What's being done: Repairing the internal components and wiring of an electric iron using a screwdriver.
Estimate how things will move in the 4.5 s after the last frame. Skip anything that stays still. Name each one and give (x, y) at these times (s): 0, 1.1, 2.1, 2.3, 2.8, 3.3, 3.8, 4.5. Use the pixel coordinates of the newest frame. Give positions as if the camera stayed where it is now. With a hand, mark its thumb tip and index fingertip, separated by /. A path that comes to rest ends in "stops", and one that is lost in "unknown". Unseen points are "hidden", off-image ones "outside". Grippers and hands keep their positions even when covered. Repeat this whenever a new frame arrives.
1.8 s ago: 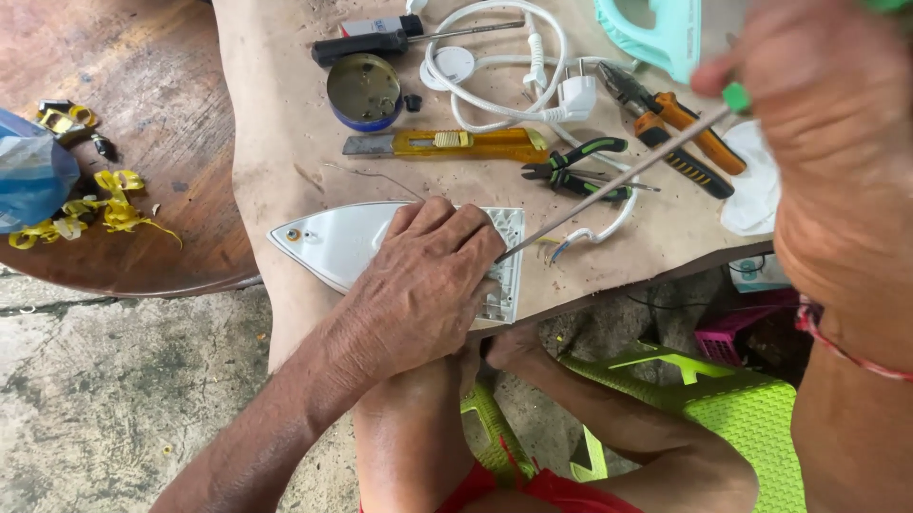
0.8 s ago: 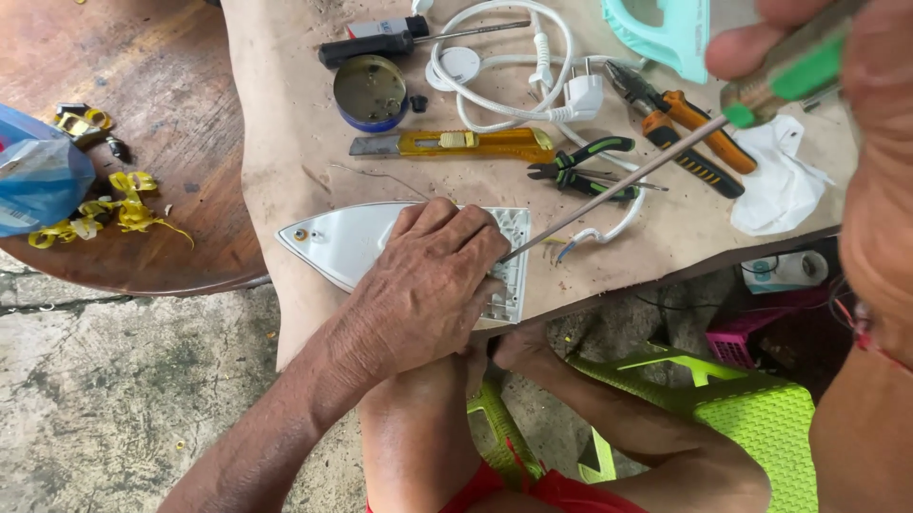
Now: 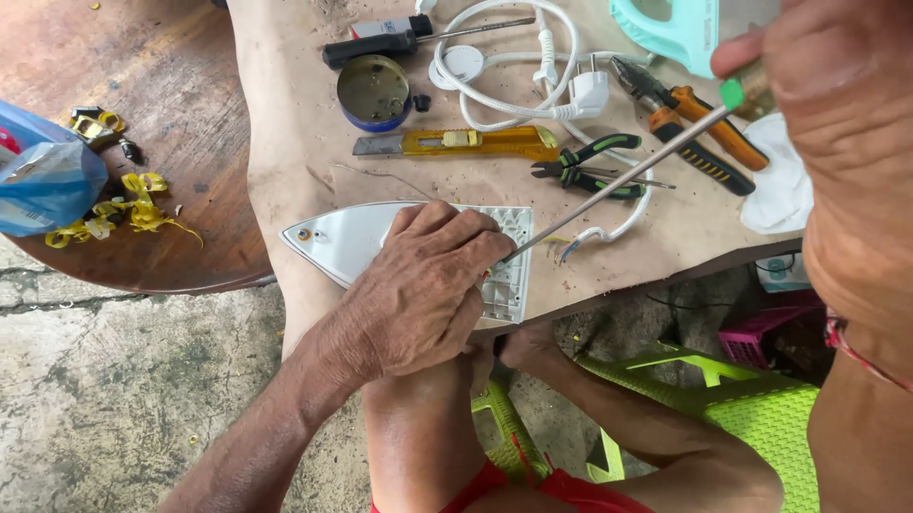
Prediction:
white electric iron body: (402, 256) (417, 247) (388, 369) (360, 393) (379, 415) (393, 387) (443, 270) (440, 283)
long green-handled screwdriver: (702, 124) hidden (526, 356) (497, 385) (490, 442) (573, 389) (634, 350) (699, 361)
left hand: (473, 294)/(509, 257) (550, 326)/(486, 247) (370, 465)/(362, 317) outside/(335, 344) outside/(282, 435) (334, 501)/(286, 375) (409, 347)/(393, 321) (445, 351)/(409, 335)

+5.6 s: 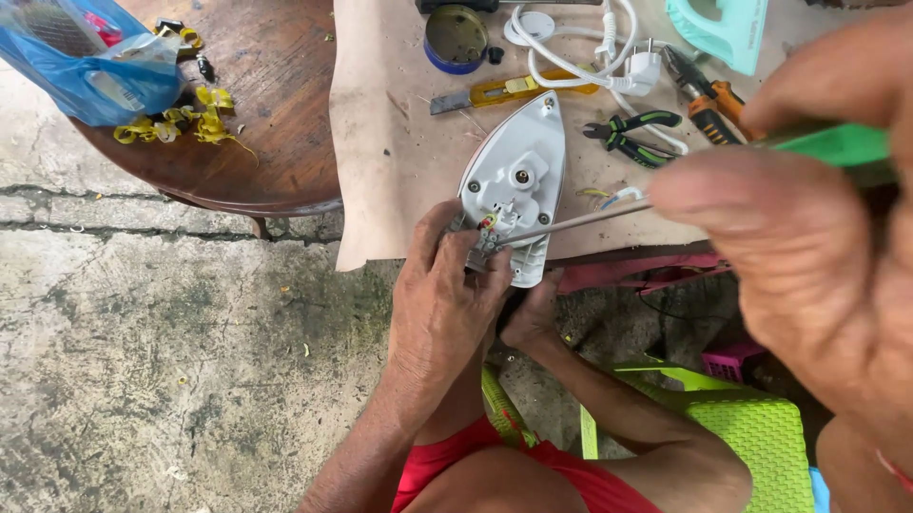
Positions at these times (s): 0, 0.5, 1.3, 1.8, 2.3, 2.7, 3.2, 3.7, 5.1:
white electric iron body: (514, 190) (510, 191) (508, 193) (507, 195) (510, 196) (511, 196) (512, 199) (513, 197) (533, 193)
long green-handled screwdriver: (699, 187) (612, 189) (649, 199) (632, 175) (649, 173) (638, 169) (616, 186) (828, 262) hidden
left hand: (503, 251)/(476, 237) (499, 251)/(473, 243) (488, 281)/(469, 227) (478, 289)/(472, 233) (477, 289)/(476, 234) (477, 290)/(477, 237) (480, 289)/(475, 237) (504, 264)/(478, 245) (510, 250)/(484, 239)
right hand: (647, 241)/(586, 219) (549, 260)/(508, 240) (546, 251)/(513, 243) (553, 246)/(518, 243) (559, 251)/(512, 253) (569, 254)/(515, 260) (574, 230)/(538, 224) (554, 263)/(563, 192) (530, 293)/(522, 248)

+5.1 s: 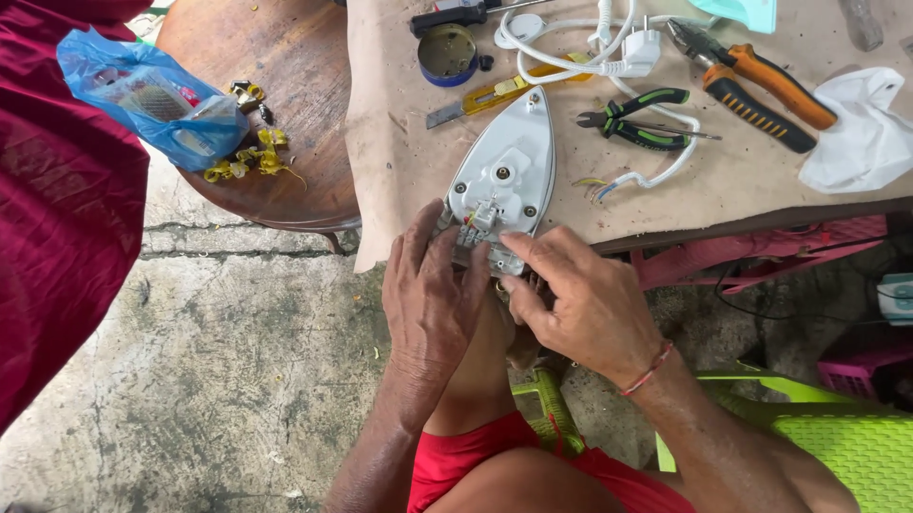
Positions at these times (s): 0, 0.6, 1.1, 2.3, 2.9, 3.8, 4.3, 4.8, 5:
white electric iron body: (502, 182) (479, 181) (475, 180) (472, 163) (461, 163) (460, 170) (461, 175) (468, 173) (470, 171)
long green-handled screwdriver: hidden (693, 260) (678, 218) hidden (692, 67) (644, 65) (624, 127) (647, 128) (652, 124)
left hand: (484, 238)/(462, 230) (471, 254)/(451, 224) (535, 283)/(423, 215) (468, 218)/(437, 185) (456, 226)/(438, 189) (452, 230)/(440, 195) (452, 245)/(434, 224) (441, 226)/(440, 213) (441, 223)/(445, 219)
right hand: (509, 279)/(495, 235) (500, 237)/(464, 236) (488, 231)/(473, 241) (502, 177)/(470, 165) (490, 154)/(465, 175) (487, 166)/(465, 184) (468, 202)/(471, 218) (482, 203)/(490, 221) (490, 204)/(500, 223)

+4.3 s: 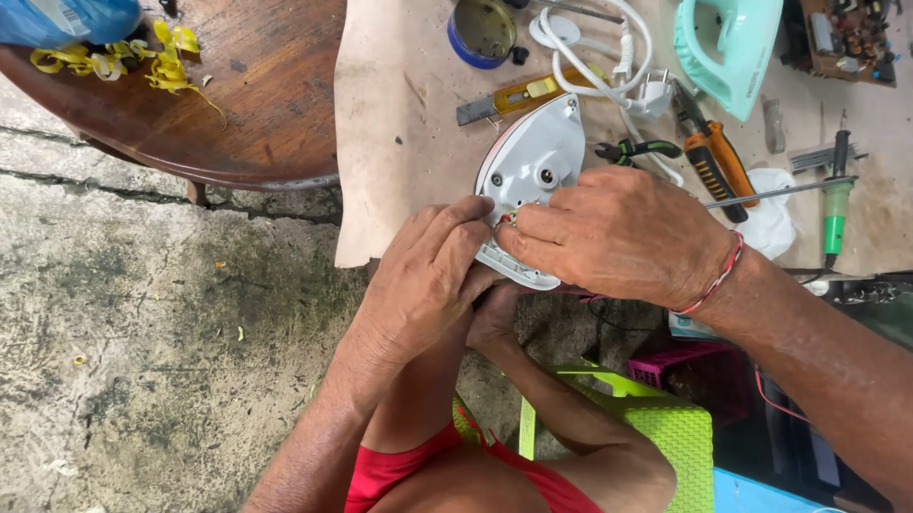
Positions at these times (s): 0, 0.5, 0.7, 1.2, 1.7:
long green-handled screwdriver: (749, 198) (754, 202) (749, 197) (729, 218) (725, 223)
left hand: (504, 265)/(484, 237) (494, 241)/(504, 228) (499, 239)/(504, 236) (504, 242)/(513, 219) (511, 248)/(511, 232)
right hand: (529, 221)/(526, 238) (537, 224)/(541, 244) (540, 224)/(546, 247) (544, 219)/(523, 231) (552, 212)/(544, 230)

